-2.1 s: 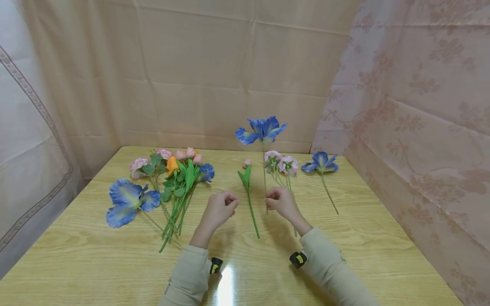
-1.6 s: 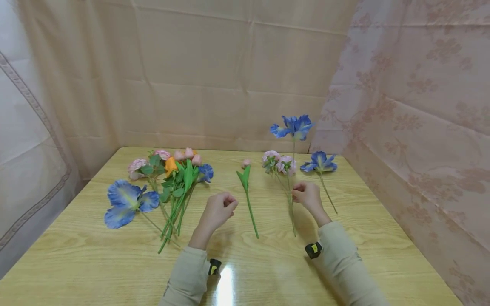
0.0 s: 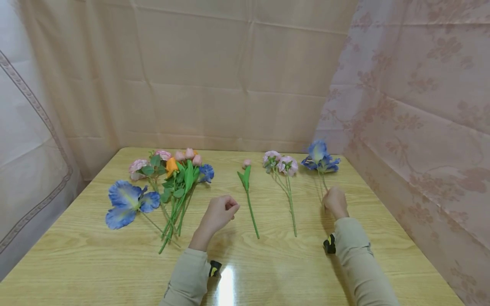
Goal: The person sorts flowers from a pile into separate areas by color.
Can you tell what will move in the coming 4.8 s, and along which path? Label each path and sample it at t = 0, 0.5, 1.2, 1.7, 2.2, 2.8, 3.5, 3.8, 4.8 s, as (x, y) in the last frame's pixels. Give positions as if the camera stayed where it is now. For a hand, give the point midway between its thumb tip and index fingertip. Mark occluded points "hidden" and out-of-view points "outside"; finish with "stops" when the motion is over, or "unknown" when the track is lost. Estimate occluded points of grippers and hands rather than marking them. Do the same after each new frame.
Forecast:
blue iris flower: (316, 160) (314, 163) (302, 165) stops
left hand: (239, 207) (240, 208) (239, 209) (237, 208) (198, 198) (178, 210) stops
right hand: (327, 203) (328, 208) (325, 208) (317, 201) (306, 200) (303, 199) (301, 201) stops

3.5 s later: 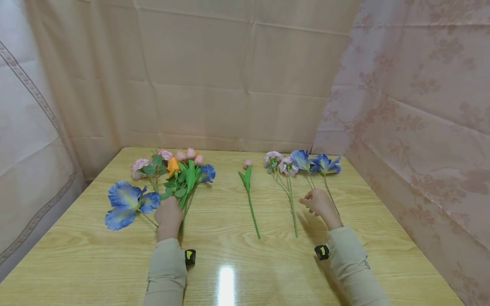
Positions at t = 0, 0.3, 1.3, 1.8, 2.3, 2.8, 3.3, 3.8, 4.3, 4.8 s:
pink tulip: (190, 183) (190, 183) (188, 183) (185, 176) (189, 171) (204, 164) (224, 170) (236, 174) (235, 175) (243, 175)
left hand: (178, 210) (180, 210) (181, 207) (181, 204) (189, 193) (208, 192) (227, 198) (238, 202) stops
right hand: (302, 201) (302, 202) (301, 203) (299, 205) (296, 205) (277, 207) (246, 215) (238, 219) (239, 221) (247, 216)

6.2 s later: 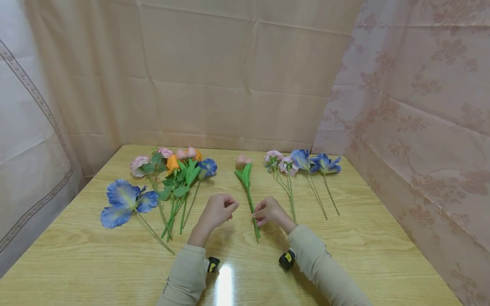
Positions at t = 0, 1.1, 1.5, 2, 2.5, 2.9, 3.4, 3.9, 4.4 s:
pink tulip: (247, 188) (237, 190) stops
blue iris flower: (133, 208) (133, 208) (133, 208) (133, 208) (133, 208) (133, 208) (135, 208) (130, 203) (146, 183)
left hand: (239, 206) (239, 209) (237, 207) (206, 198) (156, 210) (148, 222) (151, 226) (144, 218) (161, 204)

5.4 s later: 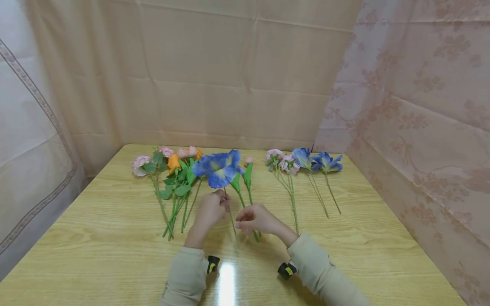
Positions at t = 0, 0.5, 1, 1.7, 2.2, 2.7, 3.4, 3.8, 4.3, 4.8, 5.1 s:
blue iris flower: (220, 178) (225, 176) (227, 176) (273, 155) (314, 142) (326, 143) (313, 161) stops
left hand: (230, 201) (235, 201) (236, 200) (238, 206) (238, 209) (238, 210) (239, 212) (239, 214) (239, 213) (231, 209) (203, 201)
right hand: (237, 224) (238, 226) (241, 224) (274, 198) (315, 183) (327, 183) (326, 195) (326, 195) (324, 196) (310, 190) (303, 186)

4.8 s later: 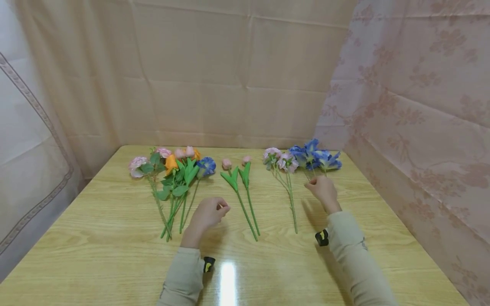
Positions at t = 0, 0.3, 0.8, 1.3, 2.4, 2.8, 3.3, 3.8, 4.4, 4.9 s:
pink tulip: (181, 175) (181, 175) (181, 175) (181, 176) (181, 166) (190, 165) (218, 161) (235, 162) (237, 162) (233, 164)
left hand: (229, 208) (201, 201) (178, 209) (173, 214) (177, 198) (192, 194) (218, 199) (236, 206) (238, 206) (240, 206)
right hand: (308, 188) (301, 184) (294, 186) (293, 188) (289, 191) (280, 195) (257, 207) (239, 217) (239, 218) (243, 218)

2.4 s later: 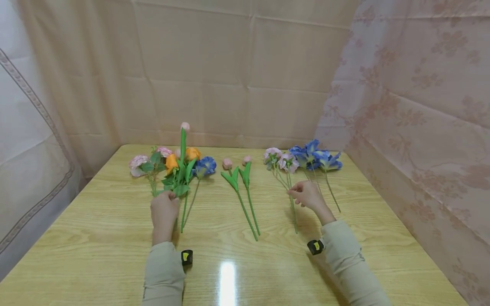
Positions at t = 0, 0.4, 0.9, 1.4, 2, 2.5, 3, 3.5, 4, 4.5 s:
pink tulip: (181, 166) (191, 164) (219, 160) (236, 161) (238, 162) (233, 164) (241, 171) (244, 179) (239, 185) (238, 185)
left hand: (177, 197) (192, 194) (218, 199) (236, 206) (238, 205) (241, 206) (241, 206) stops
right hand: (289, 192) (281, 195) (257, 207) (239, 217) (239, 218) (243, 218) (253, 217) stops

